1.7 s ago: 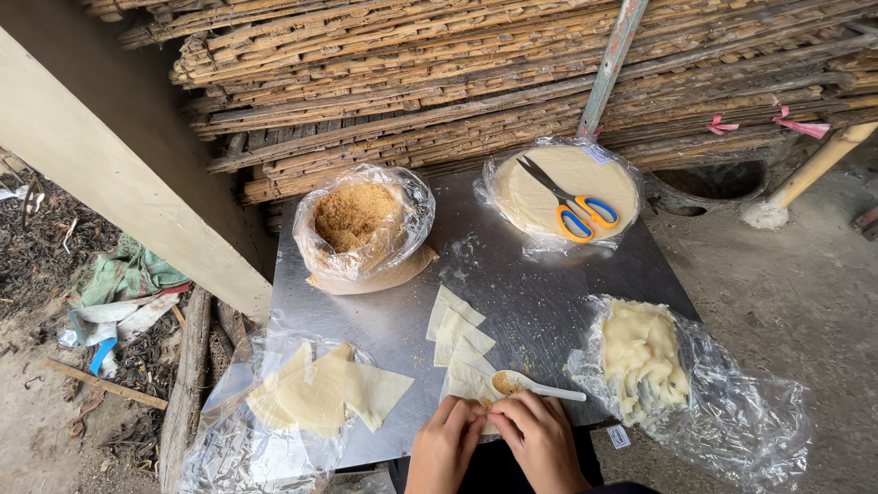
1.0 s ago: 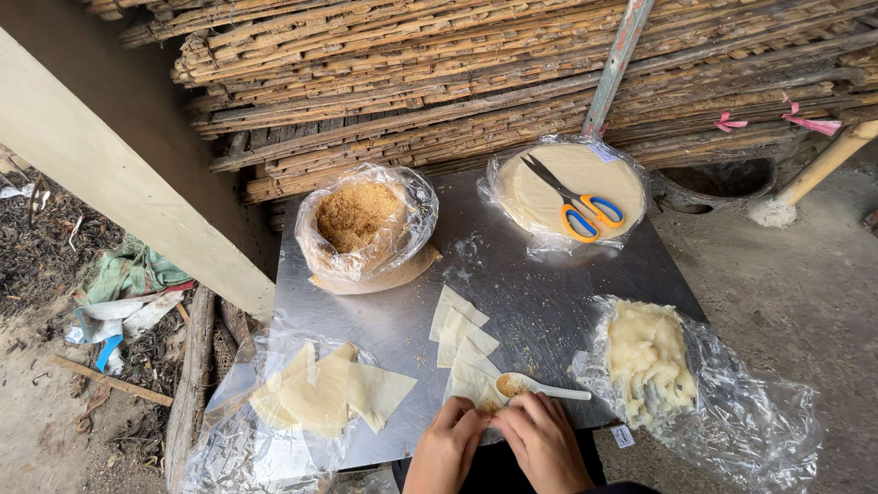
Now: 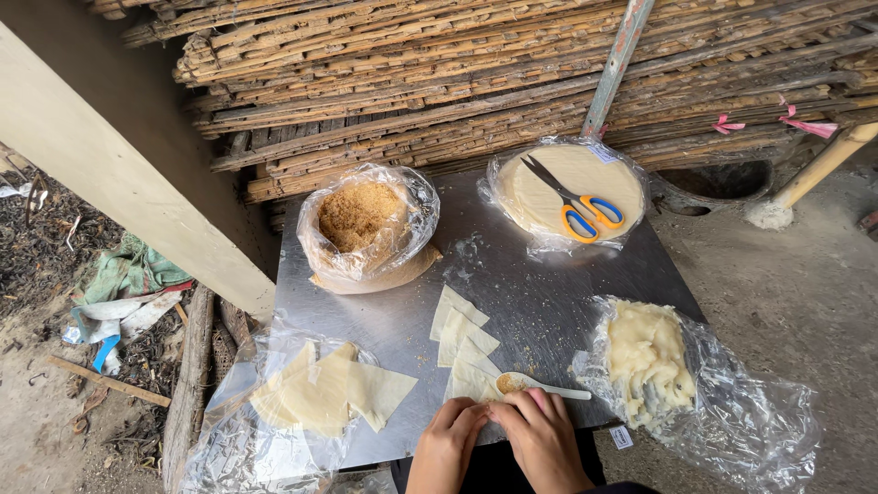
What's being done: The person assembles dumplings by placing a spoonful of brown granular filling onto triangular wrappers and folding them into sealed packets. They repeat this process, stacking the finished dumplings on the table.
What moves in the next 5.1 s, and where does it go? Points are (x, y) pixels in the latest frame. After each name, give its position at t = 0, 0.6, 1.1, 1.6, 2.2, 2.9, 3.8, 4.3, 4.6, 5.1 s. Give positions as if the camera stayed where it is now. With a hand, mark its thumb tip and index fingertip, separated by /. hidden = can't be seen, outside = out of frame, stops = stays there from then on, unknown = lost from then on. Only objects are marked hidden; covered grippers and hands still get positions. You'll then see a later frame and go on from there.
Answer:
white plastic soup spoon: (535, 386) (535, 386) (535, 386) (535, 386) (525, 386) (516, 386) (491, 308) (333, 218) (343, 217) (449, 332)
triangular dumpling wrapper: (488, 408) (487, 401) (483, 397) (485, 393) (477, 383) outside hidden hidden hidden hidden
triangular dumpling wrapper: (466, 383) (466, 383) (466, 383) (466, 383) (466, 383) (466, 383) (466, 383) (477, 394) (471, 394) (479, 424)
left hand: (484, 421)/(485, 409) (485, 411)/(483, 399) (479, 408)/(477, 395) (478, 408)/(472, 395) (474, 414)/(459, 381) outside (446, 476)/(446, 457) (471, 427)/(465, 417) (461, 423)/(454, 416) (469, 463)/(463, 445)
right hand: (502, 421)/(494, 407) (495, 416)/(494, 392) (493, 411)/(490, 394) (489, 416)/(491, 382) (492, 394)/(486, 367) (536, 427)/(539, 399) (543, 302)/(532, 284) (350, 201)/(343, 205) (376, 197)/(366, 199) (494, 310)/(479, 313)

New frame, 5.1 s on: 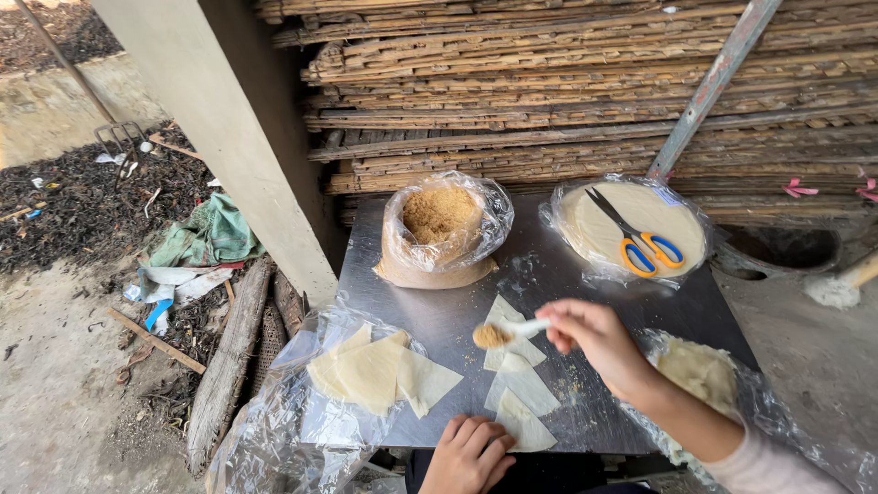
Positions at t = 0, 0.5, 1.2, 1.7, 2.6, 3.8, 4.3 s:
white plastic soup spoon: (513, 331) (545, 421) (553, 421) (554, 419) (594, 384) stops
right hand: (554, 319)/(539, 320) (581, 425)/(569, 418) (587, 428)/(575, 420) (588, 434)/(578, 423) (622, 403)/(613, 391) (536, 457)/(533, 431) (527, 444)/(527, 427)

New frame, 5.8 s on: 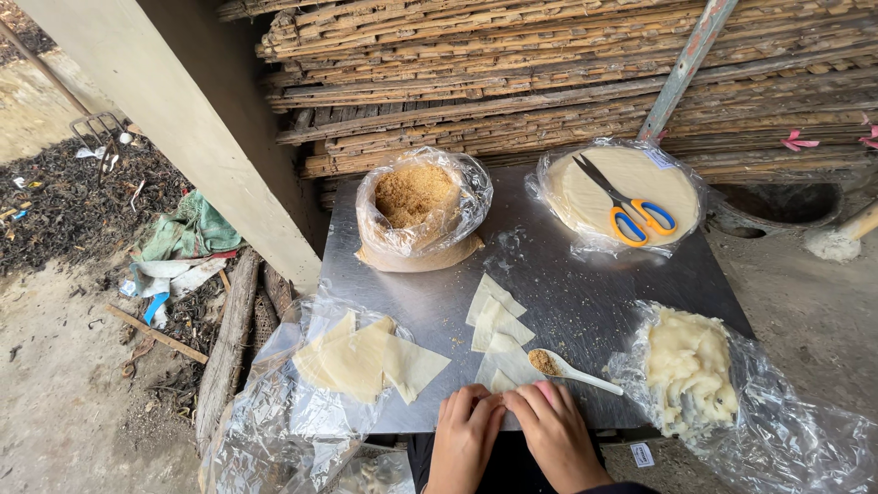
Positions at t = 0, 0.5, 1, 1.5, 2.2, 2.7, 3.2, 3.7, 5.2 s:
white plastic soup spoon: (568, 372) (568, 372) (568, 372) (568, 372) (568, 372) (568, 372) (568, 372) (565, 377) (529, 371)
triangular dumpling wrapper: (502, 394) (500, 389) (496, 382) (492, 379) (493, 377) (501, 355) (492, 403) (394, 486) hidden
left hand: (501, 410)/(500, 396) (496, 404)/(493, 391) (490, 393)/(486, 383) (485, 387)/(484, 378) (474, 398)/(475, 391) (473, 400)/(476, 396) (482, 415)/(480, 398) (411, 486)/(407, 466) (481, 392)/(471, 376)
right hand: (518, 412)/(507, 390) (515, 407)/(506, 382) (510, 398)/(501, 378) (512, 392)/(497, 369) (483, 386)/(487, 340) (508, 370)/(512, 345) (511, 402)/(509, 387) (586, 386)/(591, 380) (559, 389)/(561, 377)

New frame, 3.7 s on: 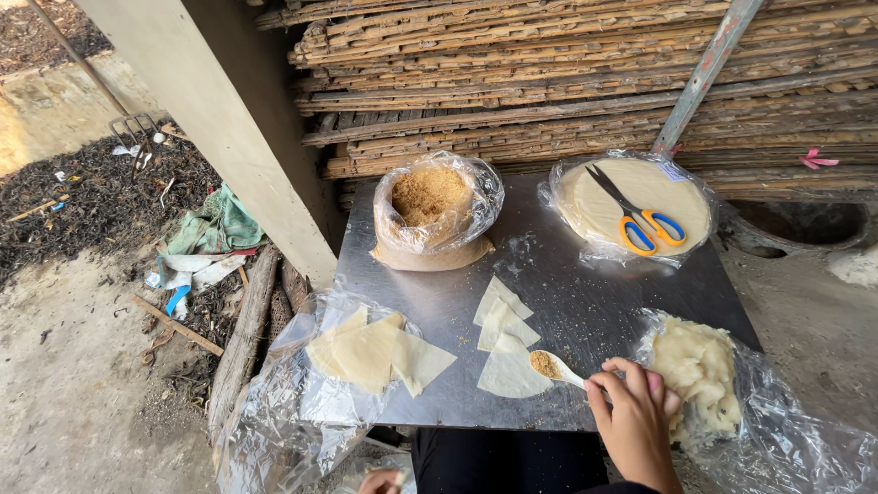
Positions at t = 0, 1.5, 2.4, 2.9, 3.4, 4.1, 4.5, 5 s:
white plastic soup spoon: (565, 373) (532, 368) (570, 345) stops
triangular dumpling wrapper: (512, 370) (521, 365) (525, 359) (523, 363) (523, 368) (516, 384) (507, 387) (506, 388)
left hand: (415, 481)/(412, 462) (485, 389)/(477, 374) (496, 385)/(494, 376) (506, 402)/(509, 383) (506, 397)/(506, 384) (498, 413)/(496, 408) (492, 427)/(492, 411) (495, 419)/(496, 405)
right hand: (588, 389)/(593, 384) (561, 390)/(563, 378) (540, 387)/(545, 380) (522, 385)/(528, 376) (520, 399)/(518, 379) (518, 421)/(516, 398) (517, 424)/(511, 411) (513, 419)/(511, 408)

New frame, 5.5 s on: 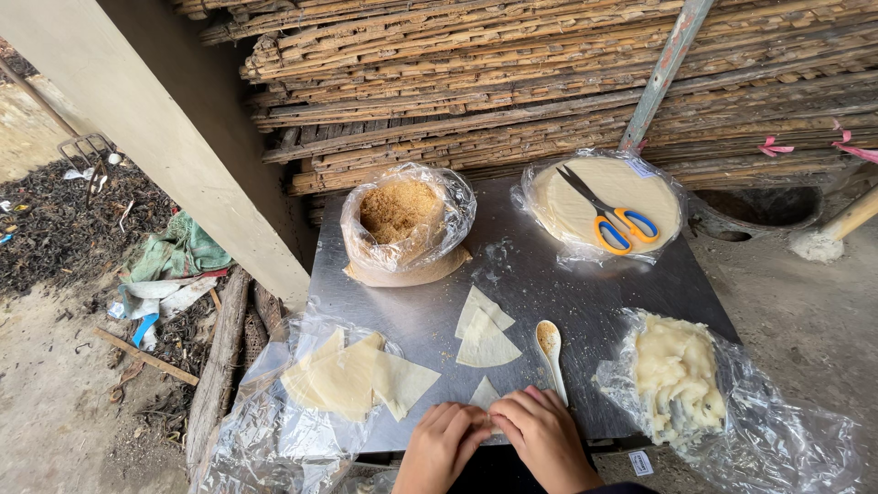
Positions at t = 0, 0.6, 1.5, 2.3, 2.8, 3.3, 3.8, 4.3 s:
triangular dumpling wrapper: (487, 409) (487, 406) (483, 403) (483, 393) (482, 391) (481, 389) (491, 382) outside
left hand: (488, 433)/(478, 419) (484, 433)/(481, 420) (483, 421)/(478, 397) (476, 407)/(475, 393) (477, 403)/(476, 390) (477, 399)/(477, 380) (481, 393)/(482, 367) outside
right hand: (497, 416)/(498, 412) (495, 415)/(494, 411) (496, 416)/(488, 404) (490, 410)/(486, 390) (485, 404)/(485, 387) (487, 399)/(487, 383) (550, 394)/(558, 372) (580, 386)/(581, 378)

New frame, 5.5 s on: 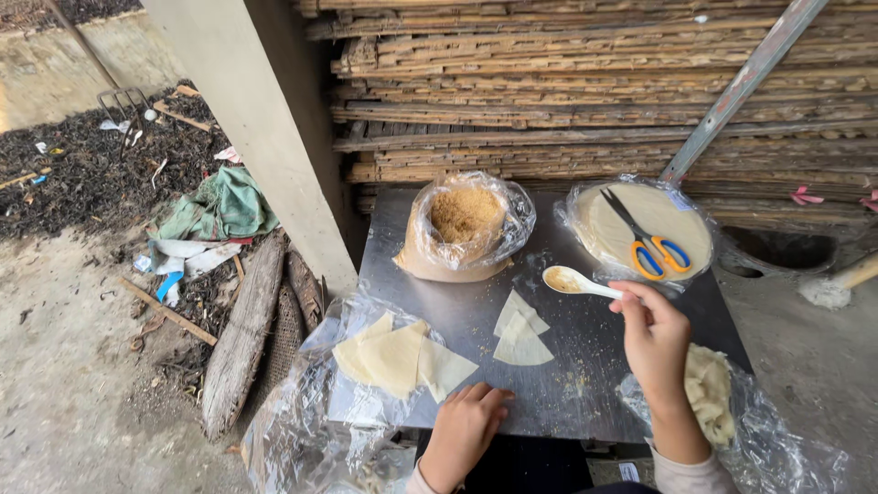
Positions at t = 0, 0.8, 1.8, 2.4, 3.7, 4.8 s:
white plastic soup spoon: (584, 285) (486, 223) (561, 356) (548, 373) (583, 345) (583, 345)
triangular dumpling wrapper: (521, 343) (537, 346) (532, 352) (527, 373) (526, 376) (518, 372)
left hand: (500, 418)/(509, 401) (529, 365)/(532, 345) (534, 372)/(532, 367) (527, 392)/(529, 380) (532, 393)/(534, 379) (523, 378)/(524, 369)
right hand: (625, 294)/(616, 283) (519, 210)/(505, 209) (595, 366)/(585, 358) (586, 393)/(575, 379) (548, 397)/(555, 376) (533, 378)/(532, 371)

